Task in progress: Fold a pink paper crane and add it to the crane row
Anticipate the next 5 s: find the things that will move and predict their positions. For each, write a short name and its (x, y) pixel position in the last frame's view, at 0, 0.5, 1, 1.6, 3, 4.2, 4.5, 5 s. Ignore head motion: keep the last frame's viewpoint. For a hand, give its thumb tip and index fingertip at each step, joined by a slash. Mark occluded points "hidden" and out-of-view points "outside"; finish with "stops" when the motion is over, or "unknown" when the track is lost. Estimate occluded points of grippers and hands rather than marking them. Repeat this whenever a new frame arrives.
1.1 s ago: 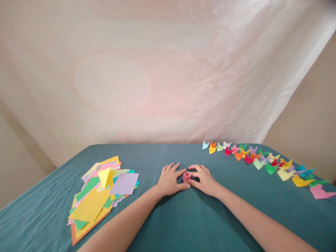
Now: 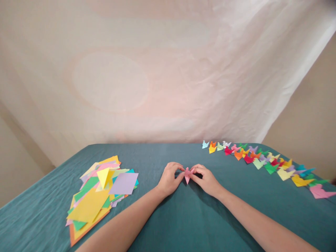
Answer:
left hand: (184, 174)/(186, 173) (189, 179)/(187, 178) (187, 174)/(186, 176) (187, 174)/(187, 176) (188, 176)/(187, 181) (186, 175)/(186, 172) (187, 179)/(187, 177) (188, 181)/(188, 177)
right hand: (190, 174)/(191, 177) (190, 177)/(190, 180) (189, 178)/(188, 176) (190, 176)/(192, 181) (188, 182)/(187, 185) (191, 174)/(192, 175) (190, 175)/(191, 178) (188, 180)/(187, 180)

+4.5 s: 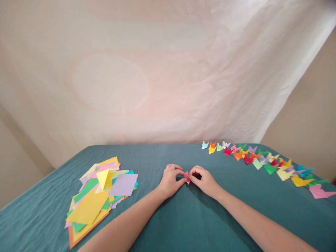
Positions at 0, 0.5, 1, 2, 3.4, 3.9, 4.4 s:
pink paper crane: (187, 178) (188, 179) (188, 179) (188, 180) (218, 151) stops
left hand: (187, 180)/(187, 178) (188, 181)/(187, 177) (188, 184)/(189, 177) (180, 180)/(186, 171) (177, 178)/(183, 167) stops
right hand: (189, 176)/(190, 179) (188, 181)/(187, 181) (189, 182)/(185, 176) (190, 180)/(187, 172) (223, 150)/(221, 151) (224, 150)/(222, 152) (223, 150)/(221, 148)

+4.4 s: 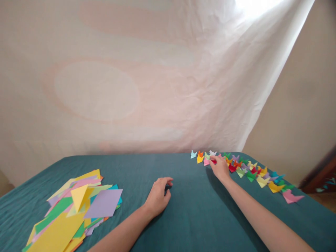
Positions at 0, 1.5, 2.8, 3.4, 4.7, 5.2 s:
folded yellow paper triangle: (80, 197) hidden (125, 173) (171, 205) (169, 196) (172, 196)
left hand: (167, 192)/(173, 181) (108, 189)/(109, 189) (117, 175)/(126, 161) (164, 201)/(168, 182) (168, 197)/(162, 177) (168, 195)/(164, 179)
right hand: (211, 160)/(209, 158) (174, 201)/(169, 199) (176, 200)/(170, 195) (179, 201)/(169, 190) (182, 196)/(180, 179) (176, 195)/(173, 189)

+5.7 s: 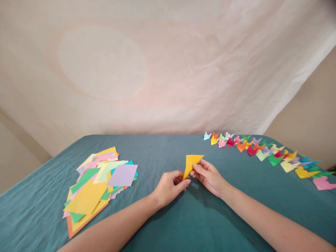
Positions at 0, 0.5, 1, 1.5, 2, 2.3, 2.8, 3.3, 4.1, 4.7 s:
folded yellow paper triangle: (191, 163) (192, 162) (192, 164) (185, 170) (185, 171) (183, 175) (185, 177) (184, 168) (189, 179) (192, 187)
left hand: (191, 181)/(189, 183) (186, 176)/(189, 175) (185, 174)/(187, 177) (186, 175)/(185, 175) (182, 173)/(184, 173) (179, 174)/(183, 172) (176, 173)/(183, 171) (170, 160)/(183, 164) (186, 175)/(188, 183) (188, 181)/(186, 190)
right hand: (195, 166)/(192, 164) (195, 167)/(192, 164) (194, 170)/(192, 166) (190, 174)/(187, 176) (191, 175)/(186, 171) (194, 173)/(187, 169) (197, 171)/(188, 169) (201, 167)/(193, 162) (192, 167)/(188, 166) (188, 172)/(188, 176)

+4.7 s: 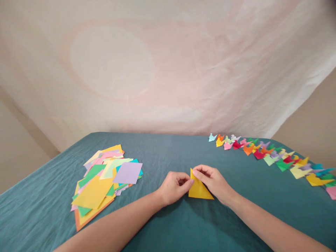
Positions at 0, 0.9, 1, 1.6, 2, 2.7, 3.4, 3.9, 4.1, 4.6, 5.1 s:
folded yellow paper triangle: (198, 188) (202, 179) (201, 180) (196, 178) (193, 178) (197, 189) (195, 184) (195, 183) (198, 180) stops
left hand: (194, 181)/(192, 190) (195, 185)/(199, 178) (195, 185)/(196, 171) (192, 178)/(190, 169) (188, 176)/(187, 165) (186, 184)/(193, 184) (191, 194)/(191, 189) (194, 193)/(195, 175) (208, 220)/(208, 185) (205, 219)/(205, 186) (205, 218)/(204, 185)
right hand: (194, 172)/(194, 177) (202, 162)/(200, 165) (201, 162)/(199, 167) (200, 163)/(198, 166) (205, 178)/(191, 165) (209, 195)/(201, 196) (208, 191)/(205, 194) (207, 184)/(210, 191) (207, 184)/(210, 191) (207, 184)/(211, 191) (207, 190)/(198, 181)

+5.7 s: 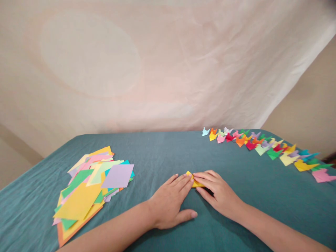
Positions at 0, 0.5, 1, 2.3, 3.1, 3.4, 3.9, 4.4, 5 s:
right hand: (200, 189)/(191, 180) (200, 188)/(191, 180) (200, 188)/(190, 180) (200, 190)/(189, 185) (199, 197)/(190, 189) (198, 201)/(191, 191) (202, 196)/(200, 192) (208, 195)/(208, 196) (195, 177)/(194, 174)

